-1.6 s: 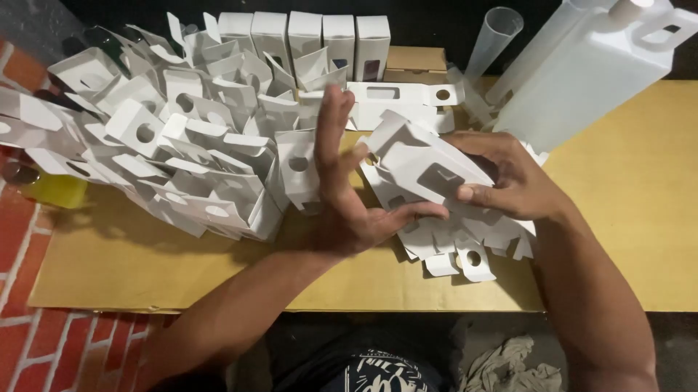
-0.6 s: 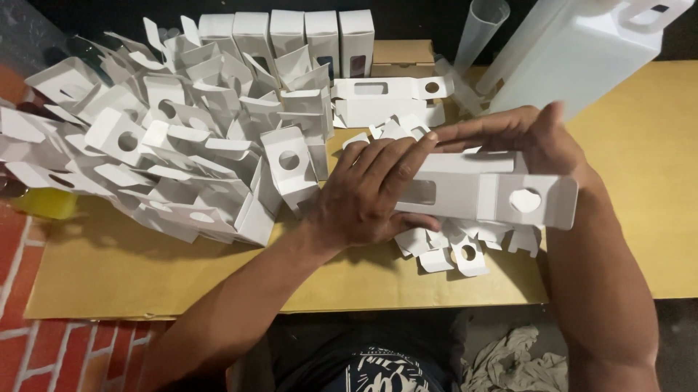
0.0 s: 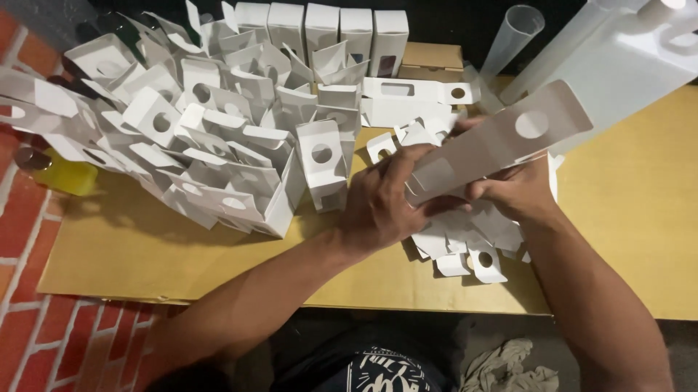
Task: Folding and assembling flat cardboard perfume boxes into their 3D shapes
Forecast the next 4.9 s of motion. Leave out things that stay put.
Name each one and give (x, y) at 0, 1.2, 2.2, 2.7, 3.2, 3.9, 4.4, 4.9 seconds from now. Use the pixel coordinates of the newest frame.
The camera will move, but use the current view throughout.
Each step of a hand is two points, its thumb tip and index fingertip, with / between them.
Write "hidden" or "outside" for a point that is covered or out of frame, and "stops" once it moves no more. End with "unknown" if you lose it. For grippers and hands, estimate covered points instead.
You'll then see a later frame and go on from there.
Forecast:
white cardboard perfume box with window: (464, 161) (474, 135) (468, 159) (453, 180) (410, 177) (404, 197) (447, 163) (477, 194)
left hand: (461, 209)/(434, 147) (459, 206)/(460, 152) (415, 175)/(445, 112) (451, 210)/(445, 141) (445, 253)/(404, 108) (449, 248)/(417, 158) (447, 198)/(408, 151) (472, 222)/(459, 199)
right hand: (469, 194)/(470, 117) (508, 145)/(502, 73) (500, 145)/(493, 113) (456, 151)/(489, 133) (433, 227)/(437, 149) (419, 207)/(445, 150) (437, 225)/(456, 128) (498, 228)/(508, 172)

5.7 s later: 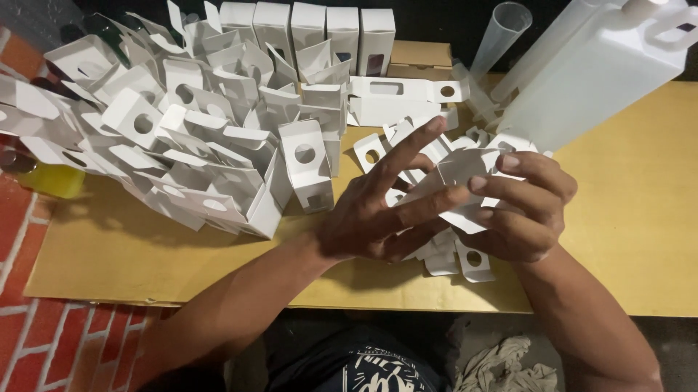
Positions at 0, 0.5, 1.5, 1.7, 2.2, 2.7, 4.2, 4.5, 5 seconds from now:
white cardboard perfume box with window: (458, 187) (444, 188) (442, 182) (446, 186) (455, 189) (444, 180) (445, 194) (453, 185) (437, 164)
left hand: (446, 211)/(454, 192) (438, 223)/(416, 187) (446, 213)/(417, 192) (448, 214)/(421, 197) (442, 229)/(423, 194) (446, 220)/(424, 189) (432, 217)/(423, 186) (430, 195)/(429, 181) (440, 211)/(435, 210)
right hand: (471, 209)/(490, 215) (457, 212)/(477, 209) (459, 208)/(468, 217) (461, 208)/(475, 215) (466, 220)/(525, 173) (454, 215)/(456, 172) (454, 210)/(487, 209) (474, 199)/(509, 197) (489, 222)/(481, 212)

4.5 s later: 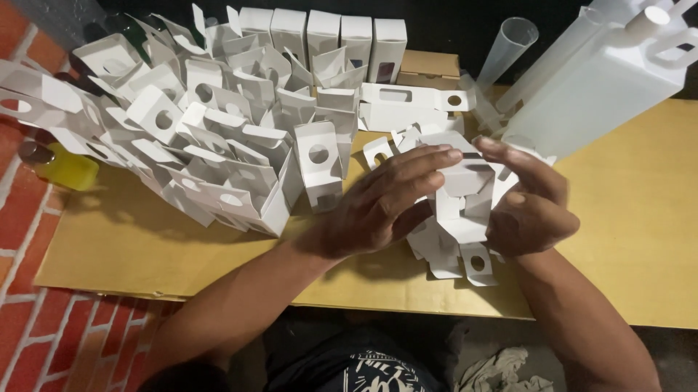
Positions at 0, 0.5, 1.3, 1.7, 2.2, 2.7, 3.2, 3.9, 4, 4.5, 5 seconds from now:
white cardboard perfume box with window: (461, 187) (447, 166) (448, 174) (451, 171) (450, 174) (452, 174) (450, 170) (454, 170) (454, 168) (455, 169) (479, 161)
left hand: (438, 197)/(440, 182) (448, 212)/(445, 209) (449, 225)/(450, 217) (463, 246)/(458, 221) (456, 236)/(450, 214) (444, 213)/(439, 205) (445, 211)/(432, 197) (443, 209)/(430, 198) (449, 208)/(433, 195) (447, 201)/(449, 180) (450, 225)/(442, 227)
right hand: (481, 201)/(515, 200) (495, 224)/(488, 214) (466, 214)/(489, 222) (456, 243)/(496, 213) (450, 236)/(480, 207) (485, 189)/(499, 220) (459, 218)/(489, 202) (456, 226)/(485, 200) (460, 224)/(484, 199) (454, 235)/(479, 158) (563, 213)/(523, 144)

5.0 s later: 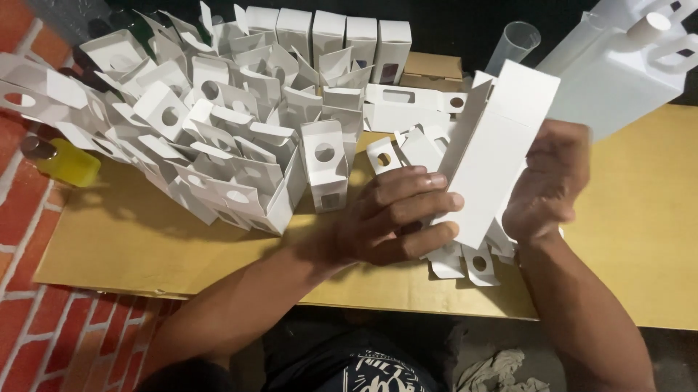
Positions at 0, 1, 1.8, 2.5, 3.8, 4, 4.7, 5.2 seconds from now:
white cardboard perfume box with window: (485, 163) (496, 130) (447, 168) (458, 187) (469, 194) (463, 196) (461, 205) (388, 203)
left hand: (456, 226)/(448, 228) (447, 207)/(434, 141) (451, 194)/(441, 134) (428, 179)/(447, 154) (447, 206)/(439, 183) (438, 198)/(448, 189) (463, 221)/(451, 190) (488, 360)/(512, 351)
right hand: (570, 214)/(529, 146) (505, 162)/(570, 87) (437, 156)/(466, 118) (467, 173)/(497, 180) (472, 214)/(517, 179) (452, 197)/(488, 178) (477, 228)/(484, 155) (394, 240)/(387, 192)

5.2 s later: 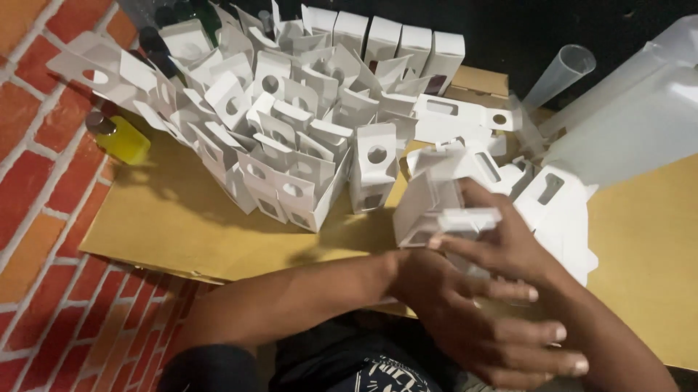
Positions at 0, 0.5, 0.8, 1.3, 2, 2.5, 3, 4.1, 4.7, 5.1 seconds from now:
white cardboard perfume box with window: (436, 207) (371, 198) (363, 186) (371, 179) stops
white cardboard perfume box with window: (459, 120) (459, 120) (459, 120) (457, 119) (477, 103) (550, 138) (505, 173) (493, 147) (527, 199) (511, 193)
left hand: (531, 373)/(558, 368) (516, 352)/(528, 354) (520, 353)/(519, 327) (523, 294)/(523, 247) (504, 250)/(492, 202) (489, 193)/(498, 199) (453, 155)/(506, 163) (489, 184)/(494, 160) (502, 218)/(504, 162) (497, 196)/(483, 161)
right hand: (436, 244)/(433, 196) (377, 236)/(371, 211) (369, 220)/(373, 195) (517, 138)/(514, 116) (529, 113)/(537, 99) (595, 146)/(596, 164) (499, 269)/(489, 271) (557, 272)/(587, 225) (526, 217)/(575, 213) (543, 217)/(625, 237)

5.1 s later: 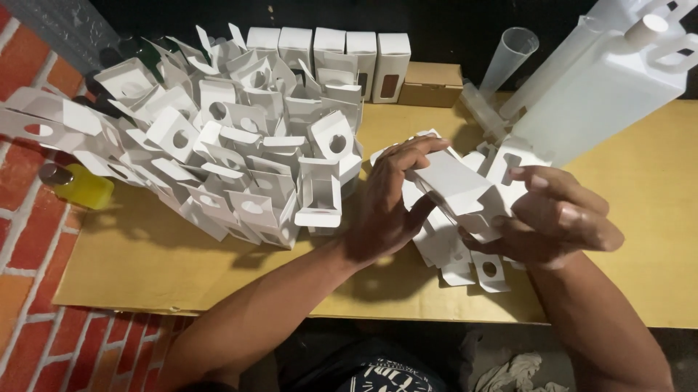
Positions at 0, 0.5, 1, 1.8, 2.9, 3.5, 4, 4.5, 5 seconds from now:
white cardboard perfume box with window: (456, 191) (449, 190) (448, 210) (451, 175) (460, 175) (445, 167) (444, 165) (449, 168) (454, 161)
left hand: (444, 195)/(428, 163) (429, 192)/(416, 194) (447, 205)/(449, 168) (464, 206)/(460, 196) (449, 198)/(454, 195) (438, 181)/(449, 185) (427, 180)/(433, 182) (427, 172)/(445, 157) (434, 184)/(444, 146)
right hand: (496, 208)/(566, 219) (455, 228)/(469, 219) (451, 228)/(454, 238) (466, 202)/(464, 196) (474, 210)/(479, 184) (460, 202)/(459, 166) (443, 206)/(455, 168) (454, 200)/(461, 158) (454, 192)/(460, 147)

